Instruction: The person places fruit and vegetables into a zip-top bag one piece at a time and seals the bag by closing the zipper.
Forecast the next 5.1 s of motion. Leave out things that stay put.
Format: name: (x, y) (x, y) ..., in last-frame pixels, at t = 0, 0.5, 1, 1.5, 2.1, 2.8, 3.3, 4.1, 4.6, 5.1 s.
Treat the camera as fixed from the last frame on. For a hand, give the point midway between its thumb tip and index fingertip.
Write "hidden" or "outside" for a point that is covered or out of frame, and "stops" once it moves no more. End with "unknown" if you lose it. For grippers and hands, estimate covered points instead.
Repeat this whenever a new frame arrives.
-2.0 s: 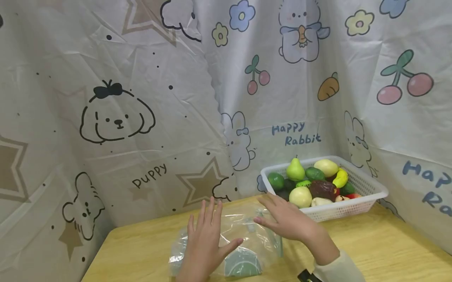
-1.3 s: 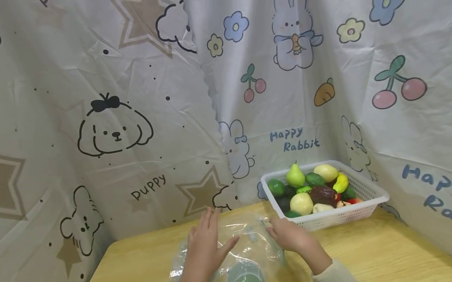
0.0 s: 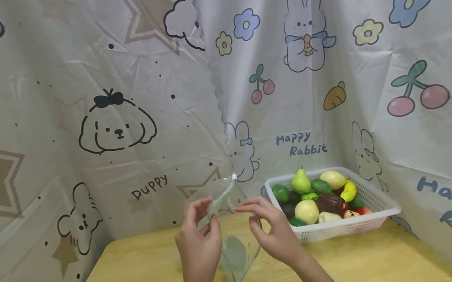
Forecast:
clear zip-top bag with green print: (222, 231) (231, 218) (229, 211) (237, 214) (228, 209) (232, 211) (235, 211) (234, 209) stops
dark red wrinkled fruit: (331, 204) (331, 204) (331, 204) (331, 204) (325, 200) (323, 198) (323, 199) (323, 199) (302, 180) (257, 209)
left hand: (211, 206) (207, 204) (201, 201) (215, 206) (215, 205) (223, 219) (224, 216) stops
right hand: (234, 212) (246, 203) (247, 202) (257, 202) (319, 197) (315, 197) (312, 196) (312, 197) (296, 178) (254, 207)

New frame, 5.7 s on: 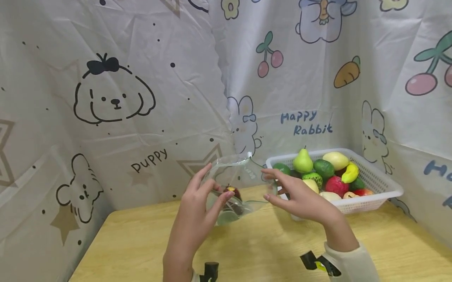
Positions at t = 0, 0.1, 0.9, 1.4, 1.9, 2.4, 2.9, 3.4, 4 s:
white garlic bulb: (330, 197) (330, 197) hidden hidden hidden hidden (317, 209) (319, 211) (312, 210)
right hand: (256, 182) (256, 182) (268, 171) (287, 164) (307, 186) (310, 192) (306, 204) (314, 211) (303, 208)

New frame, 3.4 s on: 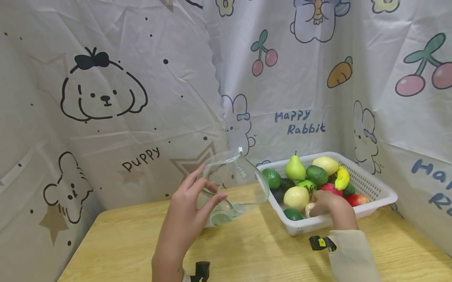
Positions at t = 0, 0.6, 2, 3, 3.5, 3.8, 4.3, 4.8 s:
white garlic bulb: (311, 209) (305, 209) (269, 174) (250, 195) (210, 218) stops
left hand: (216, 194) (218, 195) (219, 194) (216, 178) (213, 177) stops
right hand: (307, 209) (296, 206) (265, 173) (242, 187) (247, 184) (256, 178) (284, 171) (283, 188)

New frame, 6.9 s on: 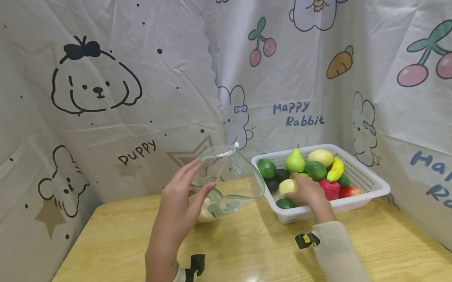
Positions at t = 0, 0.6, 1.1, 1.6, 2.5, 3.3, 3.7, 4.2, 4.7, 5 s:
clear zip-top bag with green print: (225, 183) (223, 184) (225, 187) (221, 187) (221, 188) (224, 193) (218, 192) (184, 173) (173, 172) (196, 192)
dark red wrinkled fruit: hidden hidden hidden hidden hidden hidden hidden (205, 197) (178, 204) hidden
white garlic bulb: (206, 213) (204, 214) (206, 217) (208, 217) (207, 215) hidden hidden (188, 174) (170, 189) hidden
pale yellow round onion: (288, 188) (291, 167) (287, 153) (246, 184) (245, 189) (215, 207) (214, 209) (183, 211) (159, 226) (163, 249)
left hand: (205, 172) (205, 171) (207, 172) (209, 172) (207, 172) (209, 172) (197, 167) (161, 173) (139, 164) (173, 171)
right hand: (280, 183) (285, 163) (279, 152) (239, 180) (237, 186) (238, 189) (242, 188) (186, 139) (198, 133) (223, 162)

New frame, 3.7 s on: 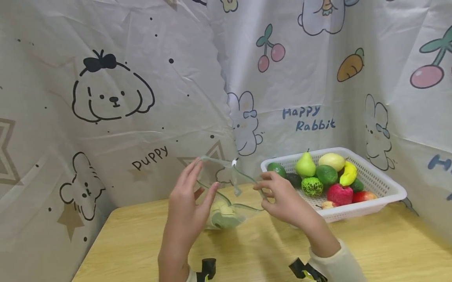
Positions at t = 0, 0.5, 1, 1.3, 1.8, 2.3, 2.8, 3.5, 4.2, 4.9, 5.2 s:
clear zip-top bag with green print: (227, 196) (194, 177) (184, 176) (206, 195) (224, 198) (237, 198) (242, 199) (236, 198) (237, 199) (231, 199) (232, 200)
dark red wrinkled fruit: hidden (215, 201) (188, 208) hidden hidden hidden hidden hidden hidden hidden hidden
white garlic bulb: hidden (198, 178) (181, 193) hidden hidden hidden hidden hidden hidden hidden hidden
pale yellow round onion: (222, 212) (199, 213) (182, 226) (185, 248) hidden hidden hidden hidden hidden (201, 246) (200, 245)
smooth dark green lime: (295, 209) (295, 209) (295, 209) (295, 209) (295, 209) (295, 209) (294, 208) (292, 207) (290, 183) (252, 177) (258, 182)
left hand: (206, 171) (172, 177) (151, 169) (184, 175) (207, 176) (215, 178) (222, 187) (229, 205) (228, 206) (228, 204) (225, 202)
right hand: (251, 192) (196, 144) (207, 138) (232, 166) (259, 170) (279, 180) (281, 202) (284, 206) (282, 177) (251, 172) (252, 178)

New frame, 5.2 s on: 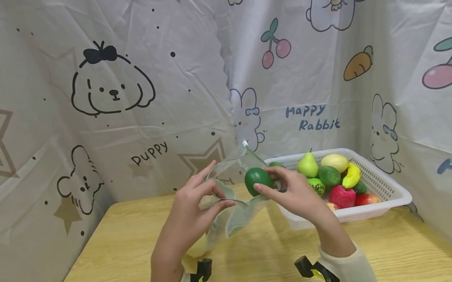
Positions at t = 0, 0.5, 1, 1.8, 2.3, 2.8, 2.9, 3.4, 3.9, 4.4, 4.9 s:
pale yellow round onion: (197, 245) (199, 241) (203, 240) stops
smooth dark green lime: (258, 182) (262, 180) (224, 223) (225, 227) stops
small peach-colored fruit with stem: (331, 206) (331, 206) (331, 206) (331, 206) (331, 206) (331, 206) (331, 206) (331, 206) (329, 207) (306, 210) (302, 209)
left hand: (224, 201) (222, 192) (219, 183) stops
right hand: (252, 177) (256, 176) (258, 172) (258, 173) (293, 156) (308, 158) (312, 159) (328, 175) (314, 200) (297, 203) (293, 206)

